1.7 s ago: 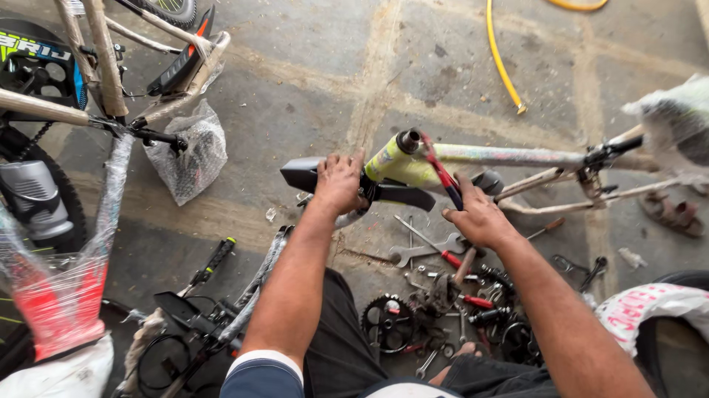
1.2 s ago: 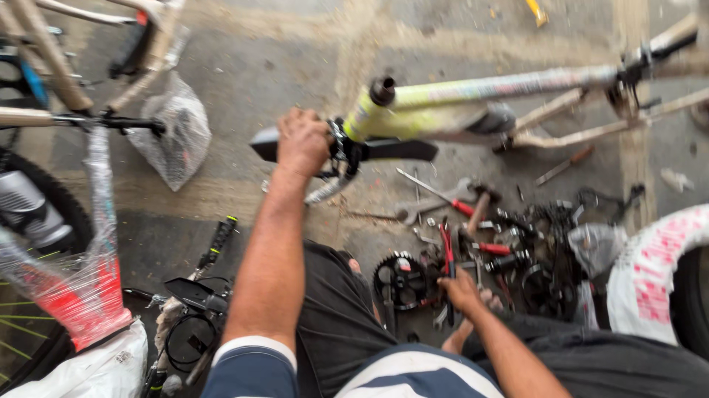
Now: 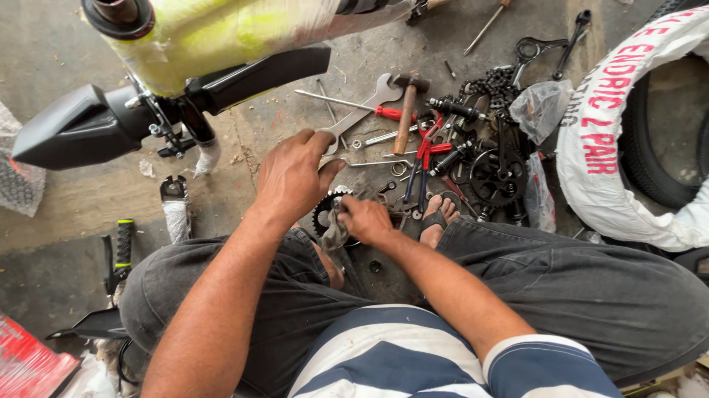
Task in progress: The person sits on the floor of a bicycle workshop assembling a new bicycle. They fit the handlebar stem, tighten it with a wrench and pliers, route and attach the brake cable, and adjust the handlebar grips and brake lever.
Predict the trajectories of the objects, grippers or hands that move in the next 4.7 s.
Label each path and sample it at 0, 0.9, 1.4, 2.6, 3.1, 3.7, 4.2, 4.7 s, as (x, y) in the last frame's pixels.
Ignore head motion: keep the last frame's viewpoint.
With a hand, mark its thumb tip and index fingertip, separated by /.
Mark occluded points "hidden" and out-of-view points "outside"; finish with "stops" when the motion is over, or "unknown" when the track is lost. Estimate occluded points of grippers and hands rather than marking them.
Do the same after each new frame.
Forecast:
dirty grey rag: (336, 229) (382, 191) (384, 186) (366, 178) stops
black headset lock nut: hidden hidden hidden (405, 157) (365, 128) (370, 127) (326, 37) outside
left hand: (341, 166)/(329, 143) (371, 136)/(359, 118) (367, 136)/(359, 131) (400, 140)/(393, 135) (354, 112)/(371, 115) (361, 127)/(373, 125) (350, 44)/(326, 17) outside
right hand: (336, 215)/(341, 204) (375, 155)/(373, 118) (415, 166)/(418, 155) (394, 162)/(401, 155) (403, 185)/(395, 176) (381, 263)/(387, 264) (382, 221)/(375, 200) (393, 209)/(384, 193)

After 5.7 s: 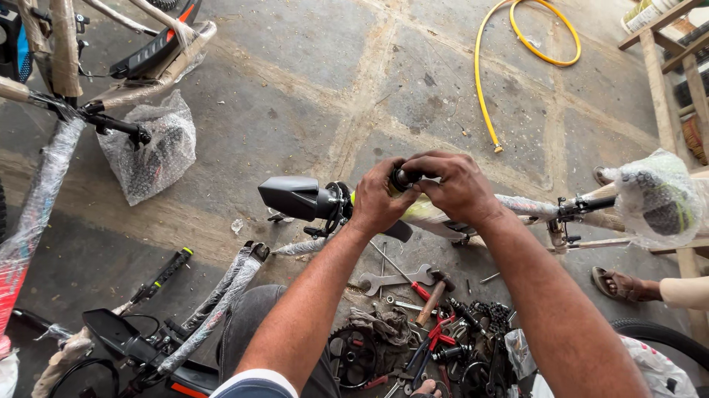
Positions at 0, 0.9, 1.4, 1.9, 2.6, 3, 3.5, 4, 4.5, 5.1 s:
black headset lock nut: (403, 177) (390, 177) (400, 175) (398, 178) (398, 177) (398, 179) (397, 179) (390, 173) (404, 178) (411, 226)
neon yellow bicycle frame with fork and black mudguard: (427, 210) (412, 210) (416, 213) (418, 210) (414, 211) (411, 209) (411, 212) (406, 211) (377, 198) (375, 209)
left hand: (419, 188)/(407, 163) (393, 187)/(389, 165) (403, 192)/(393, 171) (404, 190)/(398, 167) (403, 194)/(395, 170) (401, 193)/(392, 167) (400, 195)/(388, 156) (393, 192)/(384, 151) (361, 225)/(339, 152) (300, 268)/(303, 192)
right hand: (417, 186)/(406, 167) (376, 177)/(385, 167) (389, 176)/(393, 154) (397, 175)/(403, 156) (398, 176)/(400, 164) (390, 173)/(401, 157) (385, 180)/(399, 167) (381, 176)/(394, 170) (374, 181)/(399, 159) (363, 297)/(359, 283)

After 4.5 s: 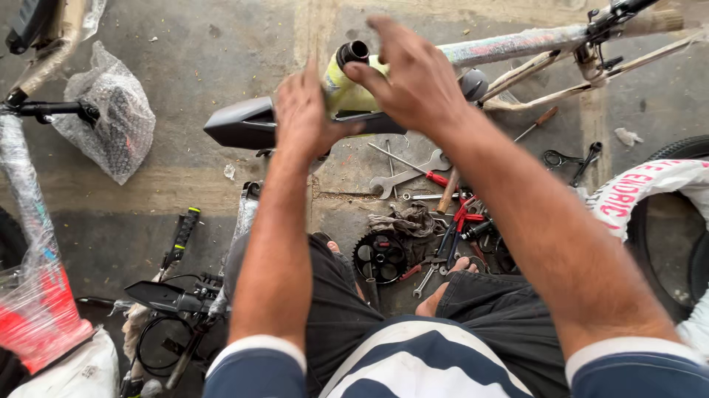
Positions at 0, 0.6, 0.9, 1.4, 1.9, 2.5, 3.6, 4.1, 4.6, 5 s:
dirty grey rag: (408, 219) (408, 219) (408, 219) (408, 219) (408, 219) (408, 219) (393, 220) (399, 190) (434, 192) (425, 205)
large flat double open-ended wrench: (410, 175) (410, 175) (430, 164) (410, 206) (453, 231) (485, 242) (451, 206) (492, 241) (492, 254) (501, 264)
black headset lock nut: (354, 53) (380, 117) stops
neon yellow bicycle frame with fork and black mudguard: (366, 91) (378, 84) (400, 82) (420, 100) (404, 102) (369, 108) (398, 120) stops
left hand: (363, 127)/(311, 50) (317, 189)/(291, 111) (344, 170)/(309, 101) (372, 172)/(329, 119) (351, 178)/(321, 111) (314, 178)/(283, 111) (388, 224)/(393, 214) (403, 243)/(399, 234) (406, 251)/(403, 250) (408, 260)/(401, 250)
right hand: (356, 71)/(378, 33) (391, 196)/(384, 184) (396, 195)/(394, 193) (392, 211)/(392, 209) (424, 199)/(439, 170) (405, 193)/(411, 168) (369, 230)/(363, 218) (398, 193)/(403, 182) (427, 182)/(456, 169) (424, 186)/(431, 180)

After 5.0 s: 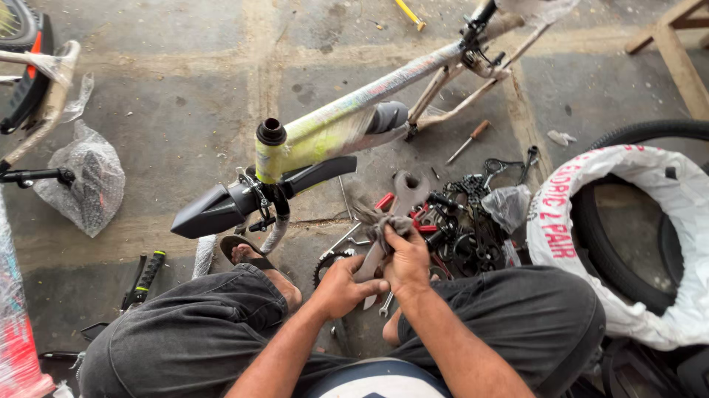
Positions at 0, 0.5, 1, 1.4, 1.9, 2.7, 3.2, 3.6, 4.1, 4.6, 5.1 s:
dirty grey rag: (385, 224) (401, 212) (400, 187) (374, 209) (368, 237) (380, 257) (387, 276) (382, 261) (413, 247) (392, 257) (417, 225)
large flat double open-ended wrench: (389, 234) (382, 210) (382, 220) (379, 223) (372, 217) (371, 212) (365, 223) (348, 204) (325, 202) (330, 205) (376, 223)
left hand: (387, 287)/(381, 278) (386, 254)/(380, 249) (385, 258)/(377, 246) (383, 261)/(377, 251) (373, 259)/(364, 254) (378, 172)/(395, 179) (346, 155)/(369, 166) (302, 141)/(336, 142) (261, 144)/(298, 141) (276, 153)/(307, 148) (390, 229)/(389, 214)
right hand: (394, 213)/(401, 206) (393, 206)/(386, 197) (390, 181)/(382, 181) (393, 175)/(381, 180) (378, 212)/(366, 209) (381, 265)/(368, 258) (391, 269)/(383, 264) (388, 261)/(385, 247) (416, 244)/(410, 228) (403, 249)/(400, 228) (408, 246)/(391, 212)

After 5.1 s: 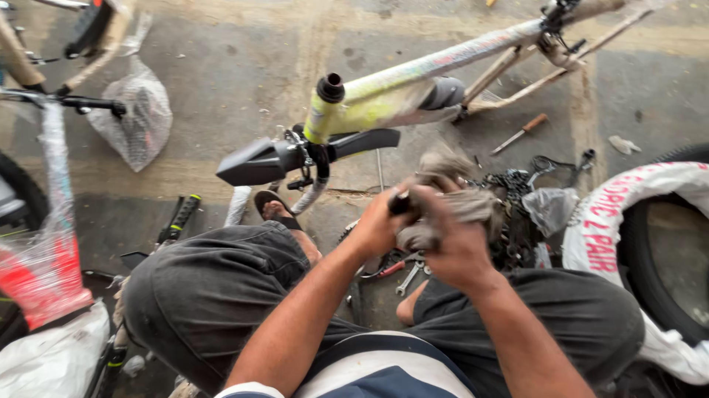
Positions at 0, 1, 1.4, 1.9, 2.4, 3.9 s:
dirty grey rag: (449, 212) (457, 210) (496, 205) (493, 207) (501, 192) (430, 248)
large flat double open-ended wrench: (404, 205) (375, 232) (417, 222) (417, 226) (405, 210) (454, 122)
neon yellow bicycle frame with fork and black mudguard: (368, 103) (368, 103) (368, 103) (368, 103) (368, 103) (392, 107)
left hand: (417, 213)/(419, 197) (417, 220)/(419, 172) (421, 237)/(412, 212) (402, 226)/(416, 185) (392, 221)/(390, 173) (374, 187)/(340, 125)
right hand: (432, 232)/(423, 195) (461, 212)/(466, 195) (505, 197)/(497, 182) (477, 203)/(488, 194) (492, 199)/(499, 193) (438, 116)/(434, 137)

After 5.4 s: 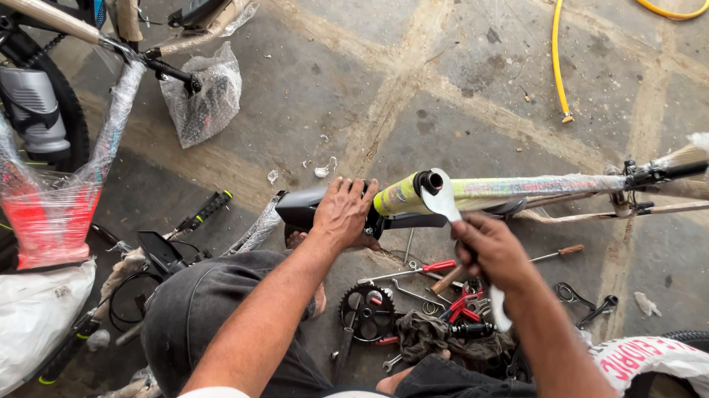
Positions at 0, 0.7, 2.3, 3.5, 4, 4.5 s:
large flat double open-ended wrench: (468, 245) (420, 257) (442, 300) (414, 315) (405, 316) (414, 283)
neon yellow bicycle frame with fork and black mudguard: (460, 196) (452, 186) (444, 183) (436, 179) (415, 175) (450, 168)
left hand: (375, 253)/(373, 180) (373, 240)/(371, 169) (372, 238)/(368, 166) (368, 235)/(366, 165) (347, 236)/(341, 149) (174, 213)/(146, 201)
right hand: (453, 225)/(449, 239) (423, 226)/(418, 227) (418, 239)/(411, 251) (383, 205)/(425, 154) (374, 324)/(386, 298) (416, 318)/(409, 305)

